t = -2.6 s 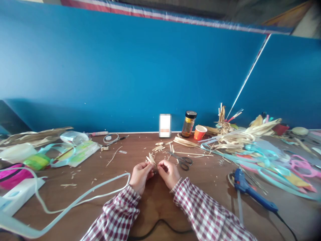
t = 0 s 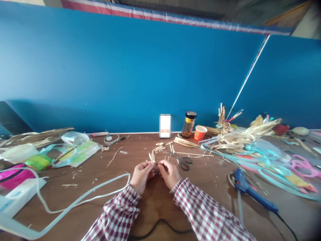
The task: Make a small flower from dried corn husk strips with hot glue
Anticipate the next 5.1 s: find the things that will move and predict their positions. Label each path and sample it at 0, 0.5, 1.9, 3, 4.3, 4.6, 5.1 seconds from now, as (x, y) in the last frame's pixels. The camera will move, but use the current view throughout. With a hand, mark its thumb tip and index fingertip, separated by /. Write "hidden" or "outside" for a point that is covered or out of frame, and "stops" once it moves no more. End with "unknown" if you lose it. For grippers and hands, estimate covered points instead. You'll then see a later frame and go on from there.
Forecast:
small corn husk flower: (152, 159) (157, 162) stops
left hand: (157, 162)/(156, 165) (160, 167)/(159, 170) (163, 169)/(161, 171) (161, 166)/(159, 169) (163, 170)/(161, 174) (162, 168)/(161, 165) (161, 167)/(160, 166)

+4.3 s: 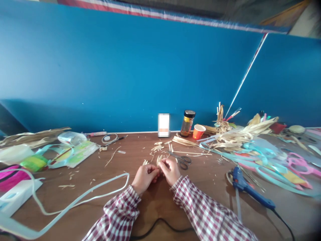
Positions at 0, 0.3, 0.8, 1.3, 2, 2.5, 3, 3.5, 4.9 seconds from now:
small corn husk flower: (160, 161) (159, 161) (158, 161) (158, 161) (158, 161) (158, 161) (158, 161) (158, 161) (148, 156)
left hand: (161, 169)/(160, 174) (161, 168)/(159, 165) (160, 167)/(158, 165) (160, 166)/(158, 164) (159, 166)/(159, 168) (160, 166)/(159, 168) (160, 166)/(159, 169) (159, 166)/(159, 168) (151, 159)/(150, 163)
right hand: (159, 162)/(159, 166) (159, 162)/(158, 166) (159, 163)/(158, 166) (158, 162)/(157, 166) (158, 162)/(158, 166) (159, 162)/(158, 165) (158, 162)/(158, 165) (159, 162)/(158, 166) (160, 144)/(159, 147)

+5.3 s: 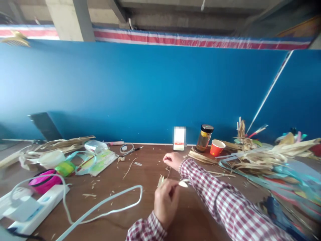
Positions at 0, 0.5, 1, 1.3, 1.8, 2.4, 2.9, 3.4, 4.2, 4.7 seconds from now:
small corn husk flower: (183, 183) (218, 234) (156, 164) (164, 167) (160, 167) (164, 168) (167, 170) (169, 171) (171, 173) (174, 176)
left hand: (178, 187)/(181, 187) (201, 224)/(211, 222) (160, 170)/(159, 170) (168, 174)/(166, 174) (164, 172)/(163, 173) (168, 175)/(165, 174) (171, 176)/(168, 176) (172, 177)/(170, 178) (175, 178)/(173, 181) (175, 180)/(173, 179)
right hand: (165, 160)/(164, 162) (182, 169)/(181, 171) unknown

